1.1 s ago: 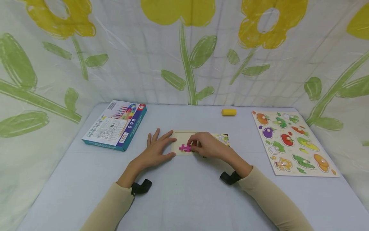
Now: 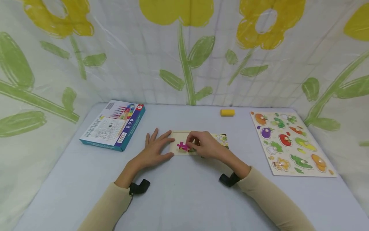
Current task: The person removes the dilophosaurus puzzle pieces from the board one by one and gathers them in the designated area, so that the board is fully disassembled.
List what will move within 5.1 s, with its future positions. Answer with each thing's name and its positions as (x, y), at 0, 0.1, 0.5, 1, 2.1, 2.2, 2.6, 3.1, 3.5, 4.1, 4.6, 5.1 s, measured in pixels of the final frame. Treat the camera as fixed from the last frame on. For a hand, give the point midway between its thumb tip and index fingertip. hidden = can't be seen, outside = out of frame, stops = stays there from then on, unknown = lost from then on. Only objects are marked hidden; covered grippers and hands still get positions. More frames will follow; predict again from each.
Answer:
pink jigsaw piece: (183, 146) (183, 146) (193, 146) (212, 150) (214, 154) (214, 154) (214, 155) (214, 155) hidden hidden hidden hidden
right hand: (185, 145) (185, 145) (195, 145) (213, 150) (216, 155) (215, 156) (215, 157) (215, 156) (208, 152) (191, 149) (190, 149) (189, 146)

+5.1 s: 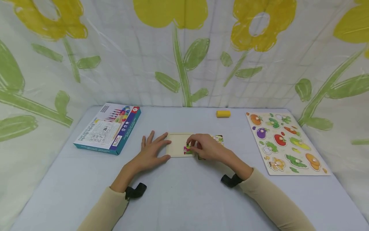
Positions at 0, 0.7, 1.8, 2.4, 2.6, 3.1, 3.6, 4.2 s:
green and pink corner jigsaw piece: (188, 150) (188, 150) (221, 148) (224, 154) (223, 154) (223, 155) (223, 155) hidden
right hand: (186, 148) (187, 147) (218, 149) (223, 152) (222, 152) (221, 152) (222, 156) unknown

